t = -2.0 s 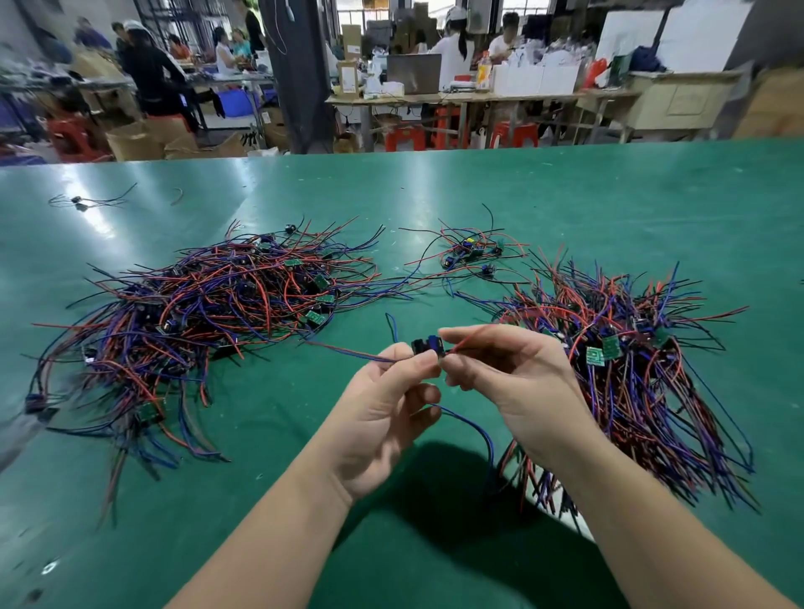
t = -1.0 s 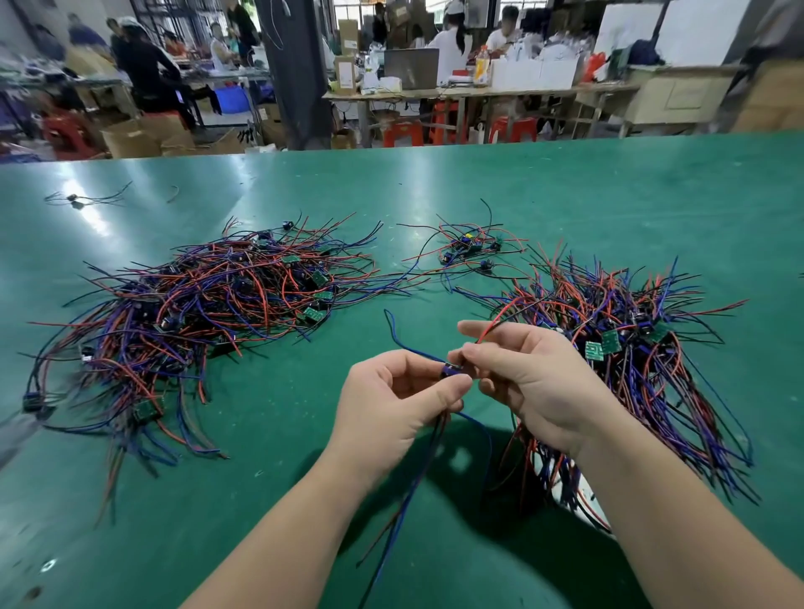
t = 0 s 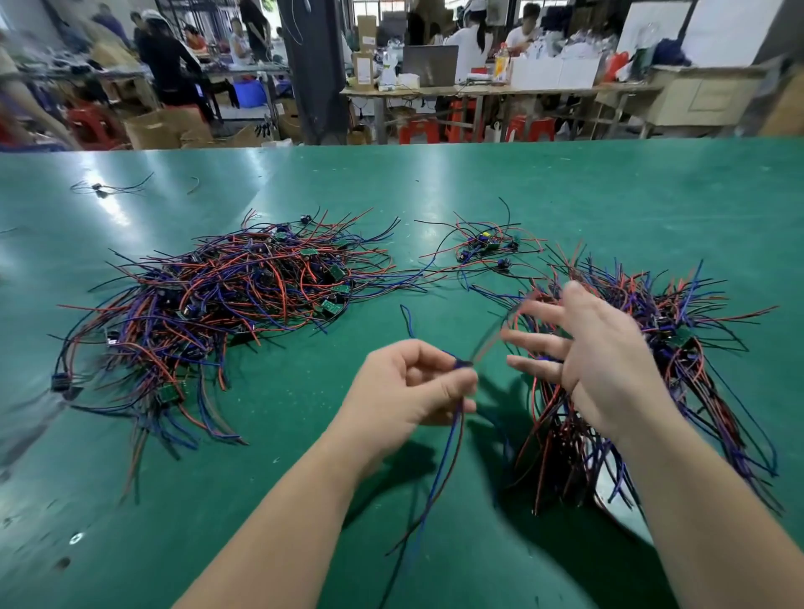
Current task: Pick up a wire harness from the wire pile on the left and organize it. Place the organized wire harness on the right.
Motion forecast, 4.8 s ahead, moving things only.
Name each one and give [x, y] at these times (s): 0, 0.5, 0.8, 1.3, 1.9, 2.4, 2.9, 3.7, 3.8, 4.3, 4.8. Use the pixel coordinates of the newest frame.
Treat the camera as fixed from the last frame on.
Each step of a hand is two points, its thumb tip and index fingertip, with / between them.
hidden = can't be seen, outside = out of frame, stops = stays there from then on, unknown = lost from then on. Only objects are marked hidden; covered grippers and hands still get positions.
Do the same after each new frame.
wire harness with small circuit board: [461, 368] [526, 303] hidden hidden hidden hidden hidden hidden hidden hidden hidden
wire harness with small circuit board: hidden hidden hidden hidden hidden hidden hidden [371, 290] [395, 288] [469, 351] [482, 346]
left hand: [474, 384]/[456, 373] [402, 342]/[405, 333] [300, 361]/[271, 343] [276, 354]/[264, 339] [270, 352]/[261, 335] [272, 354]/[256, 351] [377, 338]/[370, 311] [343, 308]/[348, 298] [364, 305]/[370, 294] [424, 350]/[429, 316] [379, 311]/[338, 264]
right hand: [558, 285]/[540, 286] [519, 309]/[522, 275] [584, 316]/[589, 269] [556, 321]/[552, 280] [544, 327]/[530, 297] [545, 327]/[529, 295] [538, 332]/[523, 303] [538, 328]/[523, 302] [520, 331]/[505, 309] [459, 371]/[450, 334] [480, 333]/[482, 329]

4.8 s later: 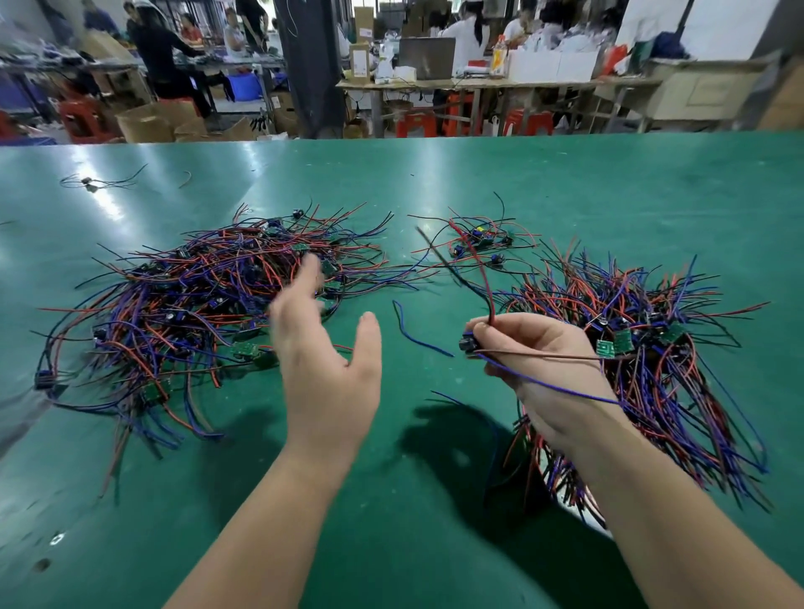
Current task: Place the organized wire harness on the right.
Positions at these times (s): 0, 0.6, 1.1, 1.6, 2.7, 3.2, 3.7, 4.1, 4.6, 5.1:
wire harness with small circuit board: [471, 343] [445, 359] [453, 363] [461, 402] [458, 359] [466, 369] [463, 374] [474, 386] [457, 354] hidden
wire harness with small circuit board: [246, 350] [246, 350] [246, 350] [246, 350] [246, 350] [246, 350] [246, 350] [246, 350] [246, 350] [273, 337]
left hand: [366, 307]/[324, 259] [443, 344]/[453, 353] [452, 353]/[466, 352] [472, 391]/[480, 398] [449, 355]/[462, 368] [468, 371]/[465, 370] [477, 375]/[466, 391] [476, 385]/[473, 402] [440, 346]/[454, 356] [273, 370]/[281, 323]
right hand: [469, 329]/[471, 325] [446, 352]/[449, 342] [464, 347]/[460, 338] [546, 296]/[553, 292] [466, 344]/[454, 340] [454, 353]/[461, 345] [465, 332]/[470, 343] [590, 274]/[587, 291] [455, 344]/[454, 336] [566, 289]/[575, 282]

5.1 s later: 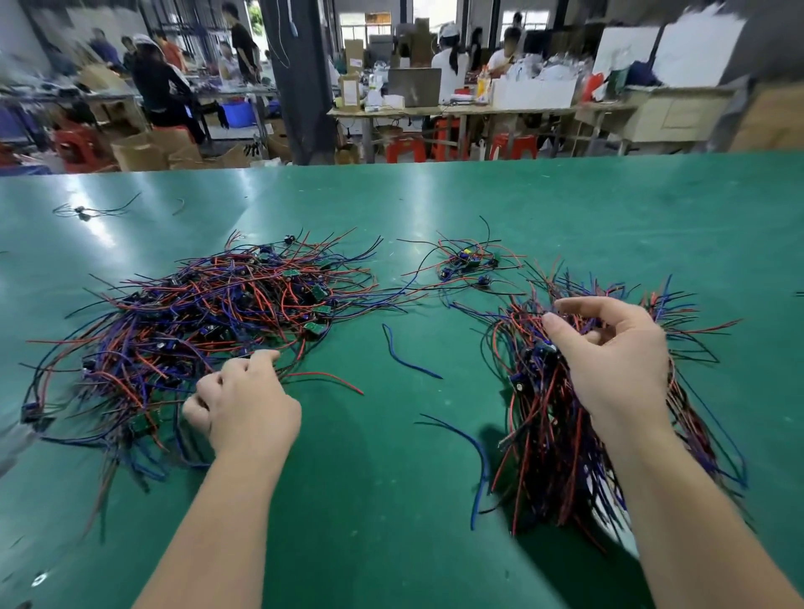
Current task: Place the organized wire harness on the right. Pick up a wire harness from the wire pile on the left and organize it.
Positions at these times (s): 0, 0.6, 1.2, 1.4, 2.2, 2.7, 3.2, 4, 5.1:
wire harness with small circuit board: [260, 366] [290, 350] [292, 340] [387, 373] [426, 384] [446, 424] [447, 416] [445, 404] [506, 330]
left hand: [262, 398]/[270, 350] [312, 339]/[295, 334] [334, 324]/[302, 309] [429, 382]/[402, 330] [436, 382]/[434, 383] [456, 418]/[448, 421] [452, 412]/[446, 393] [465, 415]/[459, 427] [372, 350]/[359, 344]
right hand: [546, 313]/[553, 306] [439, 384]/[446, 372] [429, 389]/[431, 394] [436, 374]/[407, 386] [440, 375]/[431, 378] [498, 333]/[493, 334] [509, 322]/[491, 331] [434, 379]/[442, 390] [511, 323]/[509, 317]

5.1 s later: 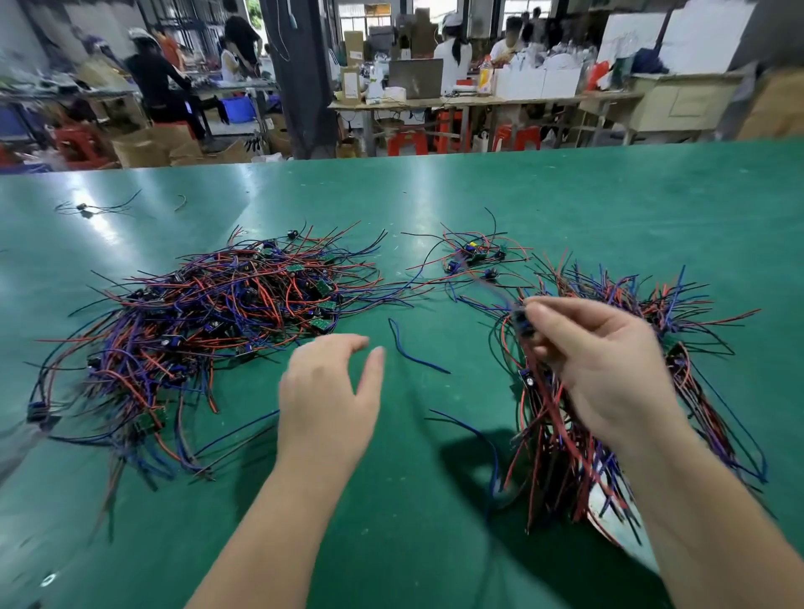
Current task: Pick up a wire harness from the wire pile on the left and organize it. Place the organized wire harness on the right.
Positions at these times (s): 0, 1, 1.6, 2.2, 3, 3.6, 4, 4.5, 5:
wire harness with small circuit board: hidden [456, 378] [453, 384] [468, 410] [450, 399] [484, 375] [464, 402] [453, 413] [505, 322]
left hand: [380, 345]/[366, 339] [454, 376]/[436, 360] [463, 402]/[446, 381] [474, 425]/[466, 415] [454, 402]/[471, 387] [456, 393]/[470, 387] [480, 413]/[469, 411] [475, 403]/[465, 401] [403, 350]/[402, 358]
right hand: [524, 316]/[521, 310] [463, 367]/[460, 373] [447, 365]/[443, 375] [513, 330]/[500, 329] [584, 287]/[514, 313] [482, 348]/[465, 345] [470, 357]/[473, 367] [649, 273]/[627, 290] [493, 333]/[498, 303]

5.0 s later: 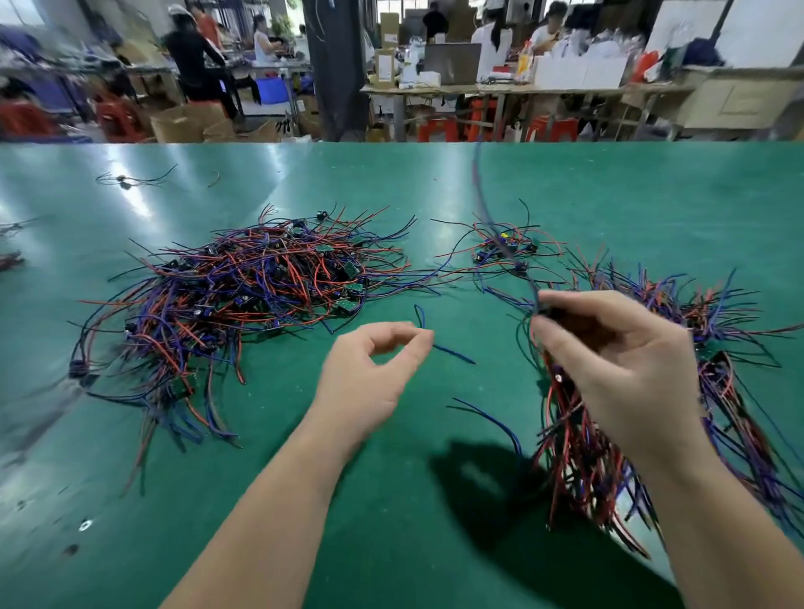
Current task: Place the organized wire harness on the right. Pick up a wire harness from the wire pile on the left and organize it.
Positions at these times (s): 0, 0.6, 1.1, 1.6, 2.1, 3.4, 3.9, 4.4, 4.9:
wire harness with small circuit board: hidden hidden hidden hidden hidden [482, 372] [483, 381] [485, 414] [482, 384]
left hand: [433, 336]/[431, 344] [257, 377]/[268, 343] [335, 340]/[356, 316] [272, 361]/[281, 340] [320, 352]/[287, 335] [488, 383]/[479, 380] [491, 395]/[478, 395] [494, 431]/[478, 422] [480, 380]/[488, 370]
right hand: [530, 325]/[538, 294] [585, 317]/[578, 292] [585, 316]/[577, 296] [581, 314]/[569, 300] [557, 326]/[539, 312] [487, 353]/[486, 333] [480, 357]/[488, 355] [594, 295]/[604, 296] [557, 321]/[560, 305]

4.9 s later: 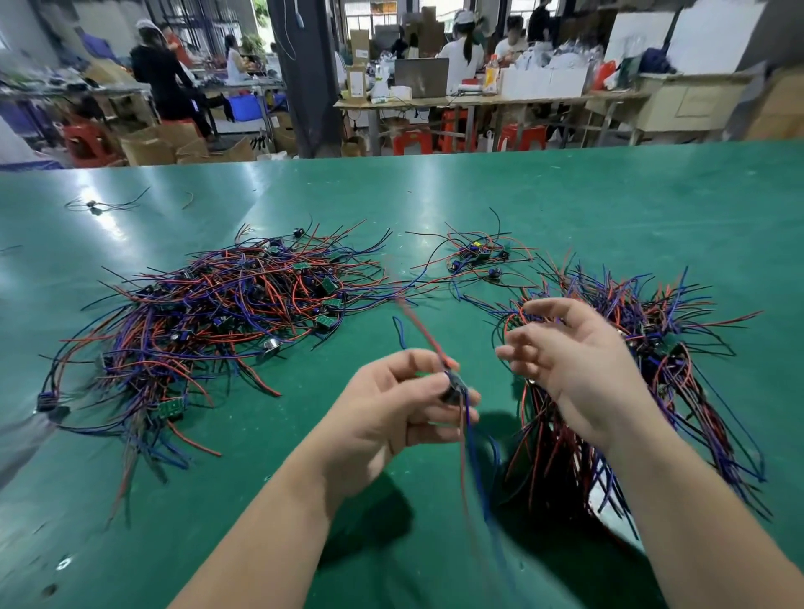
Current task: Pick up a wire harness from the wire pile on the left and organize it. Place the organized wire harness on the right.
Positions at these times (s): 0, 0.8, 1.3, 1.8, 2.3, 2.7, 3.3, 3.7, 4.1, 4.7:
wire harness with small circuit board: [454, 390] [467, 374] [465, 391] [486, 426] [489, 456] [485, 464] [516, 324] hidden hidden hidden
wire harness with small circuit board: [269, 347] [269, 347] [269, 347] [269, 347] [269, 347] [269, 347] [269, 347] [269, 347] [282, 333] [219, 325]
left hand: [452, 387]/[459, 377] [470, 389]/[465, 378] [471, 407]/[462, 399] [493, 445]/[479, 432] [486, 474]/[475, 459] [482, 486]/[474, 465] [396, 354]/[395, 351] [271, 368]/[257, 361] [294, 323]/[285, 307] [231, 318]/[202, 292]
right hand: [525, 325]/[526, 310] [463, 358]/[462, 342] [461, 359]/[444, 352] [520, 323]/[511, 307] [542, 303]/[524, 303] [558, 297]/[548, 319] [517, 314]/[518, 307] [559, 309]/[564, 271] [522, 326]/[505, 316] [509, 335]/[494, 325]

